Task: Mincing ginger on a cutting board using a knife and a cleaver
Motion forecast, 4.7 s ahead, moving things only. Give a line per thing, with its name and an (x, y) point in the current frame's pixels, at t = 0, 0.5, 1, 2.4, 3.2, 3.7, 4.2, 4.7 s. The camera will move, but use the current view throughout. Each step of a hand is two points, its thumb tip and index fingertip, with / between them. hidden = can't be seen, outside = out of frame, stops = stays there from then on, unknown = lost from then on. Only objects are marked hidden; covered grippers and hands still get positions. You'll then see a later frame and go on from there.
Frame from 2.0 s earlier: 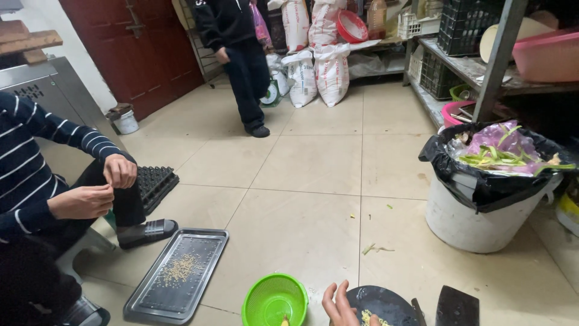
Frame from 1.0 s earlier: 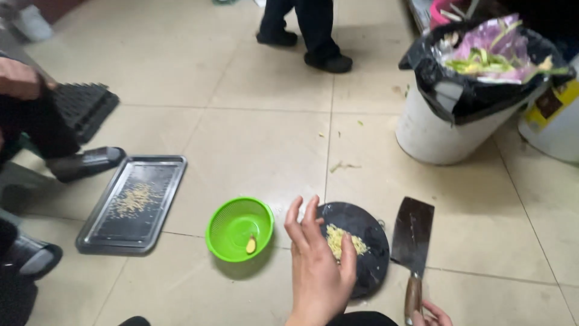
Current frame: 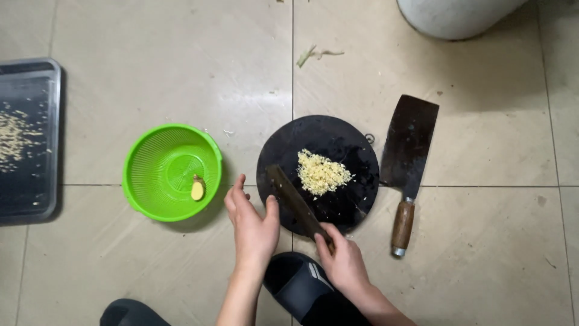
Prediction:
narrow knife with wooden handle: (301, 210) (324, 189) (335, 187) (340, 189) (352, 178) (365, 189) (390, 200) (414, 209)
pile of minced ginger: (321, 173) (334, 167) (338, 165) (333, 154) (337, 150) (331, 143) stops
left hand: (272, 201)/(242, 178) (272, 203)/(249, 183) (268, 207)/(254, 180) (268, 203)/(251, 179) (269, 205)/(252, 179) (381, 211)/(373, 170) (357, 184)/(348, 144) (326, 148)/(339, 133)
right hand: (318, 241)/(318, 229) (331, 220)/(333, 209) (344, 218)/(347, 206) (354, 216)/(357, 204) (369, 201)/(368, 191) (378, 220)/(381, 195) (401, 233)/(412, 219) (421, 252)/(419, 234)

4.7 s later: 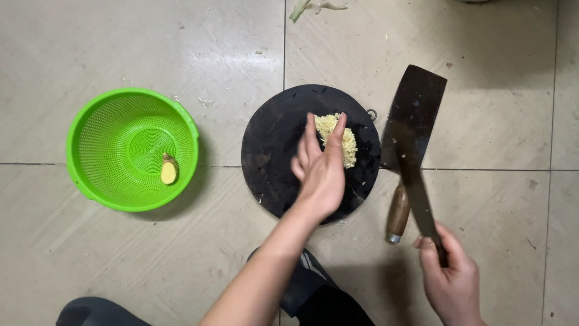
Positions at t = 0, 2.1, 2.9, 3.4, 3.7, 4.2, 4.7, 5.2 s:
narrow knife with wooden handle: (419, 199) hidden hidden (432, 184) (325, 155) (116, 121) (118, 138) (118, 138)
wide dark cleaver: (414, 122) (414, 122) (414, 122) (414, 122) (414, 122) (414, 122) (414, 122) (417, 111)
piece of ginger: (168, 170) (168, 170) (168, 170) (151, 153) (143, 150) outside (188, 169) (277, 205)
left hand: (334, 134)/(343, 114) (350, 131)/(335, 102) (281, 161)/(272, 135) (163, 152)/(146, 145) (159, 157)/(143, 145) (38, 134)/(17, 122) (241, 171)/(211, 148) (294, 199)/(251, 169)

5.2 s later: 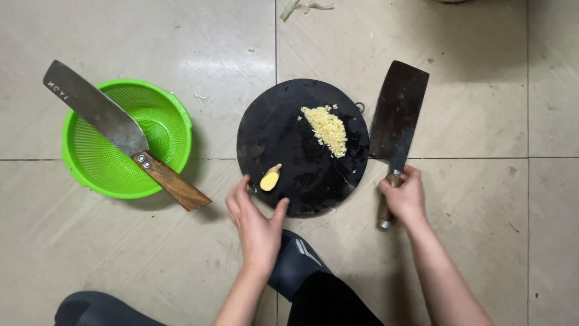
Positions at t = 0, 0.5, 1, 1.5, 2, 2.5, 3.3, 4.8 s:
wide dark cleaver: (398, 120) (425, 136) (306, 137) (321, 155) (316, 139) (331, 142) (309, 153) (309, 155)
left hand: (288, 203)/(248, 176) (279, 217)/(253, 200) (281, 205)/(270, 185) (281, 176)/(271, 161) (270, 184)/(260, 171) (275, 212)/(262, 192) (260, 205)/(245, 186) (252, 204)/(231, 188)
right hand: (382, 186)/(403, 170) (402, 218)/(405, 200) (340, 234)/(345, 209) (337, 240)/(344, 204) (336, 222)/(350, 181) (352, 219)/(357, 222) (333, 224)/(341, 223) (340, 227)/(344, 226)

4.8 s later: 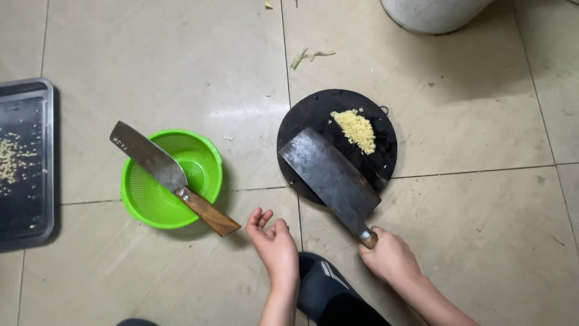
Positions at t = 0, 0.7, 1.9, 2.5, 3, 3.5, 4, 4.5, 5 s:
wide dark cleaver: (331, 179) (333, 182) (342, 182) (343, 182) (353, 171) (345, 180) (344, 180) (362, 170) (352, 165)
right hand: (366, 248)/(370, 248) (363, 249)/(369, 253) (371, 253)/(377, 257) (377, 251)/(382, 254) (376, 252)/(381, 252) (372, 254)/(372, 252) (372, 253)/(374, 251) (374, 247)/(381, 252) (370, 251)/(374, 249)

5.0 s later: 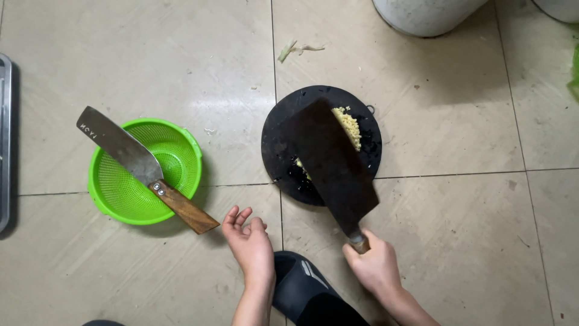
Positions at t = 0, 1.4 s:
right hand: (349, 248)/(353, 246) (356, 242)/(368, 226)

